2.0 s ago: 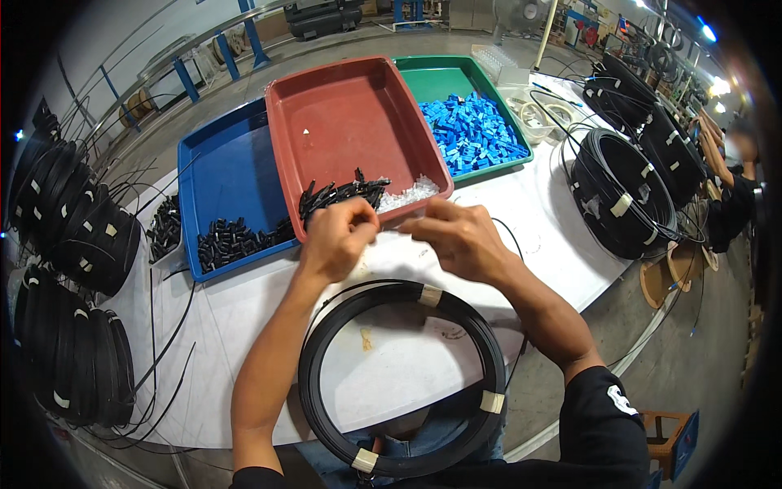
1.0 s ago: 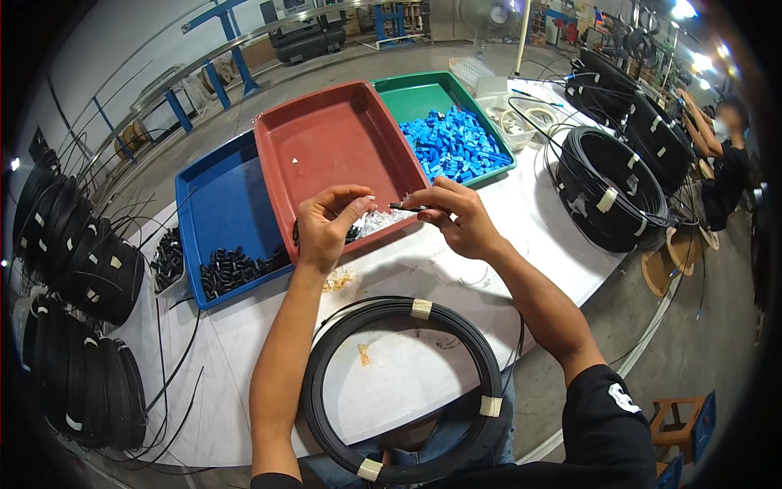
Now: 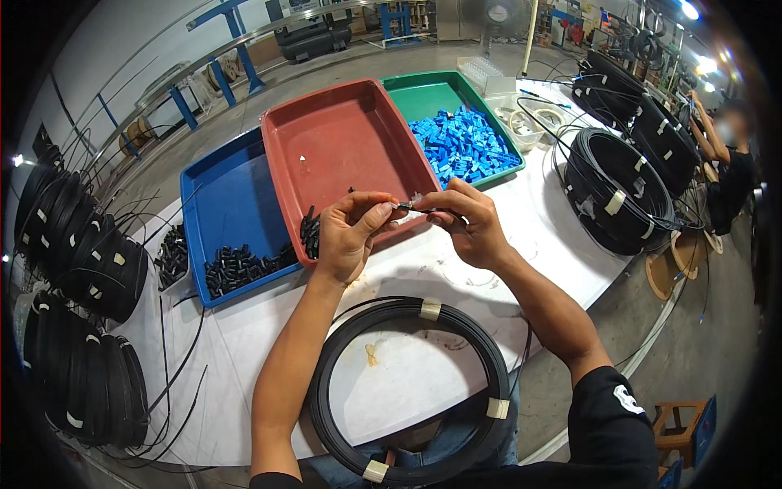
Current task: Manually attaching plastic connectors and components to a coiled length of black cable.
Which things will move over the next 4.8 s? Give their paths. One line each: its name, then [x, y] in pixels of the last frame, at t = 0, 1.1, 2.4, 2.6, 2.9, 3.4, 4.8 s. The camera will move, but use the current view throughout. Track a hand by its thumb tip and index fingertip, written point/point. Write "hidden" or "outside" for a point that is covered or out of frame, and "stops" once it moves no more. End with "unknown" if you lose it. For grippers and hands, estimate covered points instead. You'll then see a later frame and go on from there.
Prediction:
small clear plastic cap: [396, 205] [393, 207] [396, 212] [397, 217] [393, 226] hidden hidden
left hand: [381, 208]/[386, 197] [379, 206]/[385, 197] [383, 218]/[383, 202] [384, 222]/[387, 211] [378, 230]/[384, 218] [374, 238]/[393, 200] [415, 150]/[410, 142]
right hand: [429, 218]/[420, 206] [432, 219]/[418, 211] [428, 222]/[419, 214] [425, 227]/[413, 217] [419, 244]/[403, 229] [413, 264]/[401, 243] [441, 232]/[429, 231]

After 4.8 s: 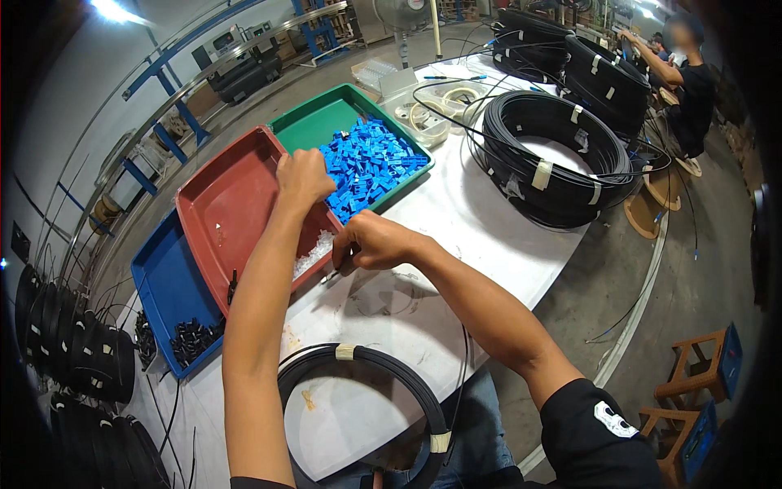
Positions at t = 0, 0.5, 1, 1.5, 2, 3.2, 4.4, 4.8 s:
blue plastic connector housing: hidden [254, 243] [248, 284] [258, 297] [272, 301] [302, 307] [299, 330] [311, 335]
left hand: [320, 183]/[315, 175] [251, 255]/[251, 246] [249, 294]/[243, 280] [266, 300]/[254, 289] [285, 303]/[270, 296] [309, 329]/[271, 309] [302, 343]/[290, 350] [316, 339]/[304, 349]
right hand: [354, 264]/[341, 266] [320, 258]/[317, 249] [324, 279]/[319, 272] [324, 283]/[318, 274] [320, 288]/[313, 277] [326, 292]/[321, 286] [323, 318]/[324, 312] [331, 310]/[326, 316]

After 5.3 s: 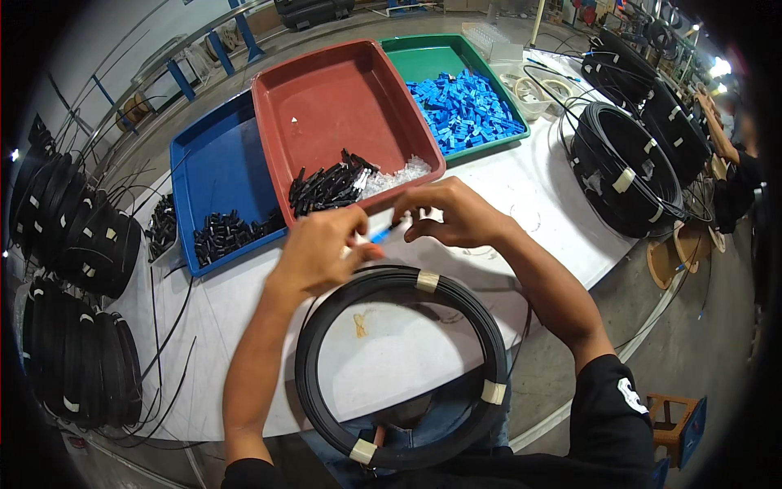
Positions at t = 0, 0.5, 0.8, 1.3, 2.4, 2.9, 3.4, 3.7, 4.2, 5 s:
black cable coil with beige tape: [401, 367] [403, 363] [392, 370] [413, 395] [513, 330] [451, 365] [409, 361] [399, 339] [404, 421] [625, 348]
left hand: [387, 245]/[359, 233] [337, 385]/[286, 344] [335, 394]/[297, 348] [243, 416]/[255, 355] [400, 426]/[352, 401] [355, 367]/[282, 344] [316, 397]/[257, 351] [328, 437]/[230, 369] [338, 445]/[243, 375] [517, 318]/[497, 196]
right hand: [411, 235]/[400, 218] [478, 328]/[499, 263] [451, 398]/[467, 340] [470, 436]/[450, 431] [580, 342]/[580, 327] [539, 368]/[538, 349] [559, 328]/[515, 304] [515, 456]/[543, 400] [544, 221]/[523, 202] [655, 275]/[672, 213]

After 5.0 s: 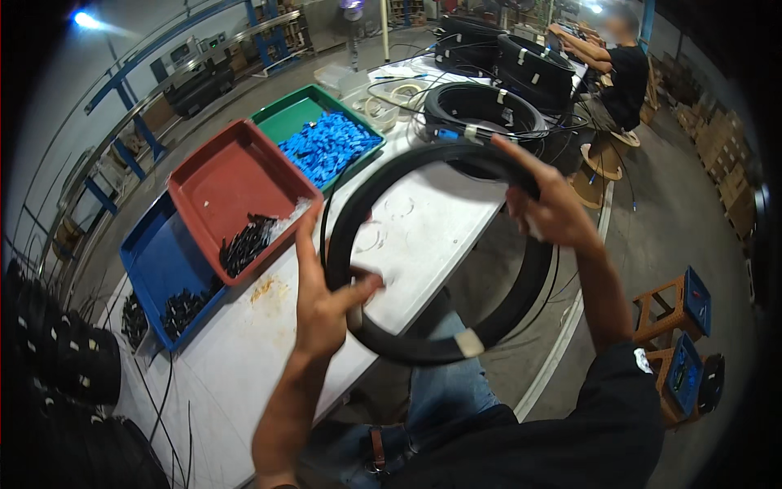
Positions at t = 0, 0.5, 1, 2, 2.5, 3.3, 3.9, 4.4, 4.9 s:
black cable coil with beige tape: [437, 253] [493, 81] [483, 99] [490, 104] [483, 105] stops
left hand: [376, 279]/[329, 205] [443, 72]/[439, 76] [431, 93]/[425, 91] [437, 97]/[427, 69] [425, 74]/[412, 78] [341, 227]/[340, 189] [266, 382]/[249, 345] unknown
right hand: [502, 194]/[494, 140] [514, 66]/[521, 79] [509, 92]/[519, 97] [508, 104]/[524, 83] [539, 79]/[550, 101] [455, 137]/[469, 103] [401, 115]/[391, 77] [94, 452]/[95, 448] unknown

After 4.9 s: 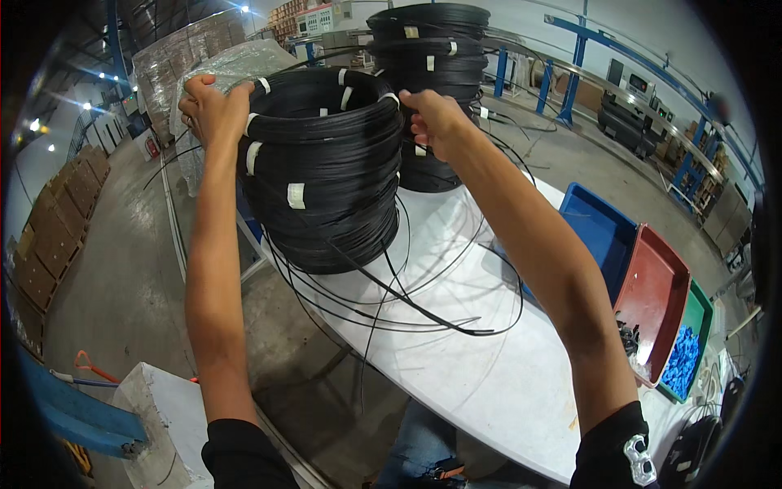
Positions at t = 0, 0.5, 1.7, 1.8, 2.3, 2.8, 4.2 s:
black cable coil with white tape: [321, 104] [303, 107] [346, 366] [459, 411] [575, 471] [574, 463] [564, 459]
left hand: [243, 84]/[204, 83] [243, 114]/[212, 100] [191, 461]/[142, 373] outside/[194, 388] outside/[517, 468] [549, 443]/[575, 422] [565, 305]/[574, 298]
right hand: [394, 95]/[403, 109] [352, 94]/[405, 96] [534, 347]/[608, 173] [618, 436]/[704, 254] [625, 488]/[653, 467] [612, 486]/[624, 485] [592, 367]/[596, 363]

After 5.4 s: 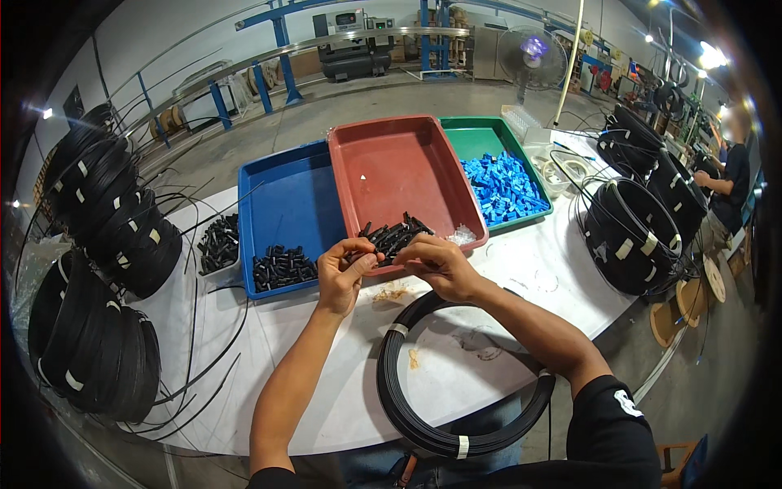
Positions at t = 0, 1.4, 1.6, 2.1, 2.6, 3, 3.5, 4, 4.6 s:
short black connector boot: [364, 257] [383, 275] hidden hidden hidden hidden hidden hidden hidden
long black connector body with white tip: hidden hidden hidden hidden hidden [364, 197] [377, 192] [406, 224] [421, 243]
left hand: [369, 259]/[368, 247] [392, 282]/[384, 262] [392, 293]/[372, 238] [370, 232]/[372, 223] [378, 228]/[380, 217] [362, 191]/[371, 177] [374, 196]/[369, 167] [401, 226]/[392, 221] [410, 253]/[426, 232]
right hand: [409, 265]/[400, 259] [406, 280]/[399, 272] [402, 286]/[396, 278] [393, 310]/[390, 301] [397, 302]/[396, 294] [399, 284]/[400, 274] [421, 242]/[412, 237] [417, 249]/[421, 229] [420, 251]/[417, 239]

